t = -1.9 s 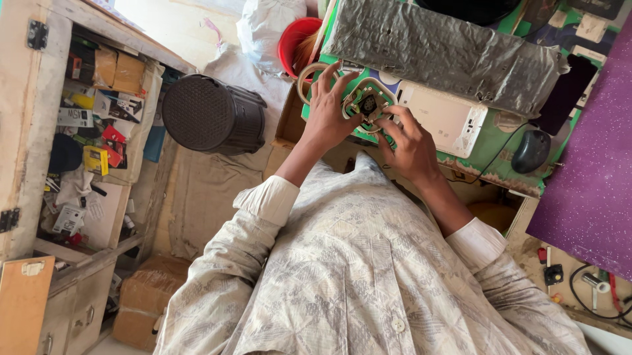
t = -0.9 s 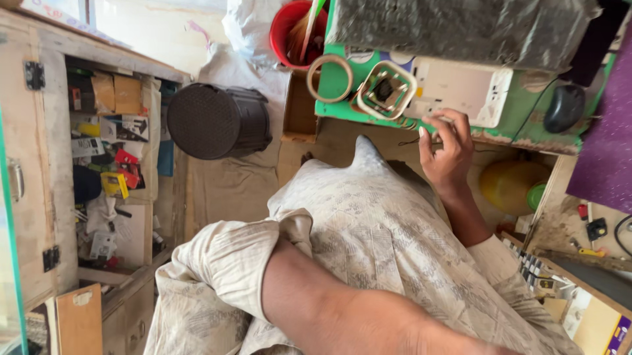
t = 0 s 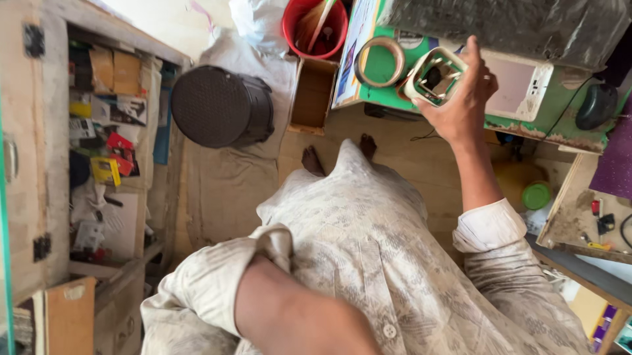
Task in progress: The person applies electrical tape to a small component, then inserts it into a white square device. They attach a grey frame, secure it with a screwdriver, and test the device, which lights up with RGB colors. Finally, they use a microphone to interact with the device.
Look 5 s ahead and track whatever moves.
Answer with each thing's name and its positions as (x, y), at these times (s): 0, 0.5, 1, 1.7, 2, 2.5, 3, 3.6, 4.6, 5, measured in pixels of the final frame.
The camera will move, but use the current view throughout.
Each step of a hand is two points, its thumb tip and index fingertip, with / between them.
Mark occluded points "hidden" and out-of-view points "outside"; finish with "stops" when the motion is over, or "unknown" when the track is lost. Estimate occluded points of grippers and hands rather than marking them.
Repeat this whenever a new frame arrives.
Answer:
white square device housing: (436, 79) (430, 148) (386, 212) (264, 311) outside outside outside outside outside outside
left hand: outside/(404, 336) (349, 138)/(359, 110) (343, 200)/(377, 174) outside/(238, 300) outside outside outside outside outside outside
right hand: (414, 100)/(473, 43) (401, 172)/(485, 118) (380, 255)/(384, 232) outside outside outside outside outside outside outside

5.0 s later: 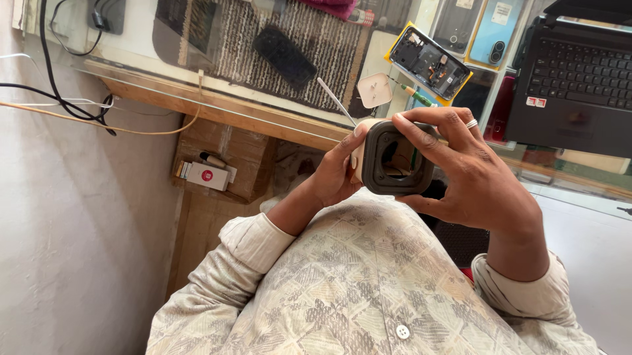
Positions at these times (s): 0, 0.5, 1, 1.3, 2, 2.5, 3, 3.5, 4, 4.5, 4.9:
white square device housing: (376, 155) (381, 167) (382, 165) (381, 172) (391, 180) (395, 178) (405, 177) (404, 156) (397, 158) (384, 159) (404, 188)
grey square frame: (397, 158) (401, 170) (397, 171) (391, 179) (407, 190) (412, 189) (424, 191) (440, 167) (422, 170) (402, 183) (412, 222)
left hand: (358, 127)/(392, 136) (384, 170)/(385, 146) (374, 178)/(379, 141) (371, 188)/(375, 146) (386, 195)/(386, 143) (396, 196)/(391, 139) (389, 182)/(400, 138) (378, 166)/(379, 124) (385, 198)/(369, 125) (385, 200)/(361, 136) (387, 229)/(386, 161)
right hand: (400, 209)/(393, 124) (400, 211)/(404, 130) (402, 221)/(420, 127) (397, 223)/(414, 134) (397, 228)/(430, 151) (399, 225)/(425, 157) (402, 229)/(443, 154) (407, 202)/(489, 135) (380, 193)/(463, 141) (402, 216)/(429, 143) (438, 226)/(418, 169)

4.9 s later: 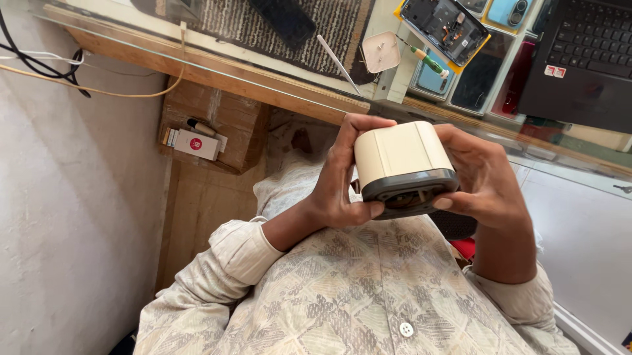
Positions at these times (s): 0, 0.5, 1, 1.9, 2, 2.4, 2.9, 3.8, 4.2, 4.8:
white square device housing: (402, 158) (362, 140) (335, 136) (350, 116) (357, 114) (371, 117) (366, 126) (363, 137) (365, 142) (370, 154)
grey square frame: (409, 194) (365, 159) (338, 138) (362, 129) (368, 129) (386, 135) (381, 146) (378, 151) (381, 158) (383, 171)
left hand: (382, 202)/(384, 127) (362, 154)/(362, 116) (326, 130)/(331, 112) (353, 120)/(347, 92) (360, 119)/(352, 89) (380, 127)/(364, 89) (377, 141)/(359, 99) (374, 145)/(357, 111) (376, 154)/(360, 113) (379, 165)/(365, 125)
right hand: (436, 200)/(418, 137) (393, 157)/(377, 142) (388, 91)/(386, 85) (405, 81)/(413, 83) (407, 108)/(414, 103) (413, 122)/(414, 112) (402, 136)/(410, 121) (399, 137)/(406, 132) (397, 149)/(406, 138) (408, 161)/(415, 150)

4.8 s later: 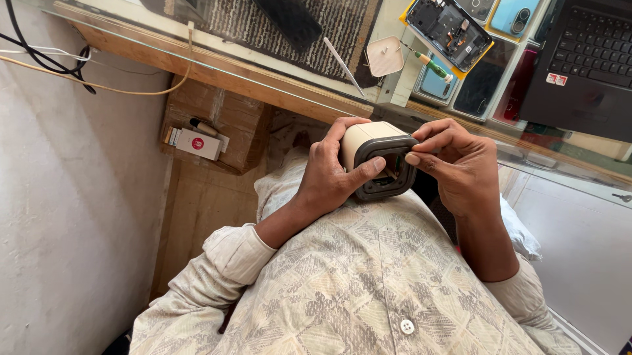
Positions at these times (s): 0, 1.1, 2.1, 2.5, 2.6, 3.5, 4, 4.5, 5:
white square device housing: (373, 152) (376, 152) (392, 123) stops
grey square frame: (385, 169) (387, 167) (402, 129) stops
green-handled screwdriver: (431, 64) (431, 64) (433, 67) (451, 78) (469, 89) (452, 136) (452, 134) (452, 130) (444, 123)
left hand: (381, 162)/(369, 124) (387, 162)/(370, 125) (402, 118)/(393, 105) (405, 120)/(395, 104) stops
right hand: (410, 159)/(418, 149) (409, 158)/(415, 153) (433, 72)/(449, 57) (453, 75)/(463, 75) (470, 89)/(476, 87) (451, 138)/(461, 131) (453, 137)/(460, 129) (446, 131)/(458, 128) (440, 126)/(456, 124)

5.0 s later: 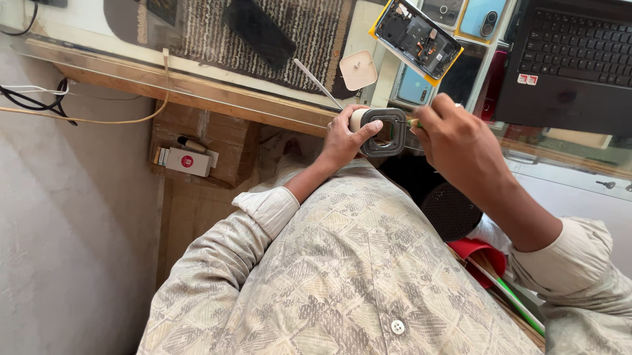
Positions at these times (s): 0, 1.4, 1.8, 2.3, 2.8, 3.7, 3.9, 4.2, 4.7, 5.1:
white square device housing: (371, 127) (373, 124) (373, 124) (378, 123) (382, 124) (384, 121) (382, 121) (379, 123) (379, 124) (383, 128)
green-handled screwdriver: (417, 123) (424, 119) (423, 116) (426, 117) (434, 111) (434, 112) (433, 114) (434, 109) (396, 68) (401, 66)
left hand: (383, 121)/(372, 108) (384, 117)/(374, 108) (384, 117)/(374, 107) (393, 111)/(371, 109) (393, 114)/(372, 109) (393, 115)/(372, 105) (392, 117)/(370, 104) (387, 115)/(363, 102) (374, 121)/(359, 113) (347, 94)/(348, 96)
right hand: (412, 127)/(427, 123) (418, 122)/(437, 121) (417, 115)/(435, 115) (424, 118)/(431, 112) (423, 109)/(437, 110) (426, 113)/(435, 111) (426, 116)/(431, 111) (425, 105)/(429, 99) (392, 65)/(395, 56) (396, 65)/(398, 56)

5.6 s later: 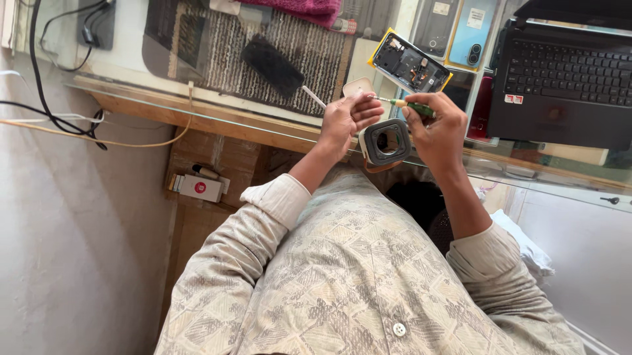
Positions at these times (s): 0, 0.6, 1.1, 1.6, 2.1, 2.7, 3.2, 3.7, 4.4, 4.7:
white square device housing: (381, 142) (381, 142) hidden hidden hidden (383, 139) (385, 138) (383, 136) (378, 131) (377, 129)
grey square frame: (387, 142) (387, 142) (387, 142) (387, 142) (387, 140) (387, 137) (392, 136) (392, 134) (389, 129) (387, 126)
green-handled screwdriver: (410, 106) (425, 123) (427, 127) (435, 132) (445, 137) (430, 143) (410, 125) (405, 121) (384, 120) (383, 114)
left hand: (359, 86)/(376, 91) (372, 98)/(385, 104) (372, 97)/(385, 102) (380, 102)/(392, 105) (384, 110)/(404, 111) (367, 147)/(372, 132) (381, 154)/(389, 128) (381, 155)/(386, 125) (387, 154)/(378, 115) (385, 152)/(377, 115)
right hand: (404, 107)/(409, 97) (419, 123)/(424, 114) (422, 128)/(428, 119) (431, 132)/(439, 122) (443, 137)/(447, 130) (426, 144)/(432, 138) (404, 130)/(412, 122) (399, 126)/(407, 118) (384, 120)/(399, 116) (384, 114)/(397, 108)

